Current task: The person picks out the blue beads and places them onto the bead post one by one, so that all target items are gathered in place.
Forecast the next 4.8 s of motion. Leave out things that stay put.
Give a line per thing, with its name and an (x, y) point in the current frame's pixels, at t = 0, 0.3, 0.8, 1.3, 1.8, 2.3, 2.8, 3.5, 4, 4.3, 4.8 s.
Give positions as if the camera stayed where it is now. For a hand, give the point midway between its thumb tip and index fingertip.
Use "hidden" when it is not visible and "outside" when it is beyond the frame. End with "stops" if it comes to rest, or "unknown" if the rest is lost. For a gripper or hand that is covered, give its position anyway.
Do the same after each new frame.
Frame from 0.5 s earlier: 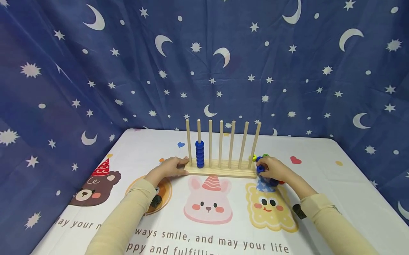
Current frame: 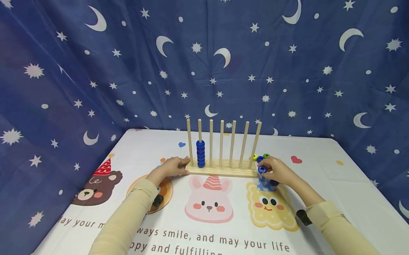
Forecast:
blue bead: (262, 169) (261, 171) (256, 169) (248, 165) (238, 164) (227, 158) (219, 151) (209, 140) (207, 136) (204, 130) (199, 121)
right hand: (259, 171) (258, 171) (254, 169) (246, 167) (236, 165) (225, 159) (217, 152) (207, 141) (206, 136) (202, 130) (198, 122)

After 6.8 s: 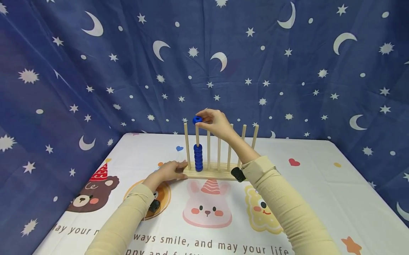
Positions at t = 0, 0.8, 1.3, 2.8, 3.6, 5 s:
blue bead: (197, 120) (197, 142) stops
right hand: (195, 121) (196, 120) (199, 119) (222, 122) (241, 147) (261, 164)

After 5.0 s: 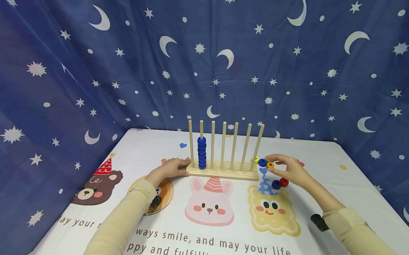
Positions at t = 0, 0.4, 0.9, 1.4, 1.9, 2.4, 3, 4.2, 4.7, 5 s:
blue bead: (263, 163) (263, 163) (263, 163) (263, 163) (262, 162) (262, 163) (264, 159) (263, 167) (256, 167) (243, 161)
right hand: (266, 164) (263, 162) (258, 160) (260, 160) (261, 163) (259, 164) (262, 160) (259, 168) (251, 167) (239, 161)

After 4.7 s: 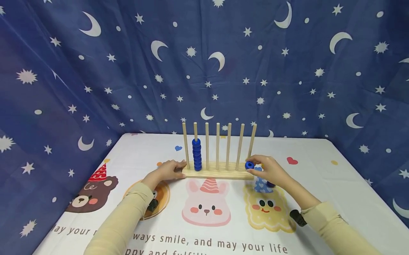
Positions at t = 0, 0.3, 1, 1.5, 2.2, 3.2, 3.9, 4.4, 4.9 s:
blue bead: (249, 166) (237, 160) (212, 154) (208, 145) (202, 133) (196, 120) (194, 120) (195, 120) (196, 137)
right hand: (246, 166) (234, 161) (210, 154) (206, 145) (200, 134) (193, 122) stops

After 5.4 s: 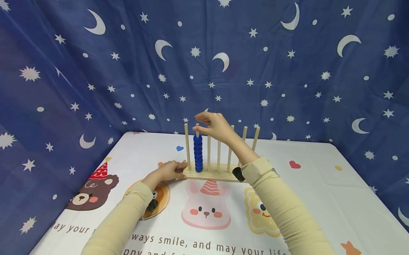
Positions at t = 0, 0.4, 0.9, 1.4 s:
right hand: (193, 124) (195, 123) (200, 126) (210, 134)

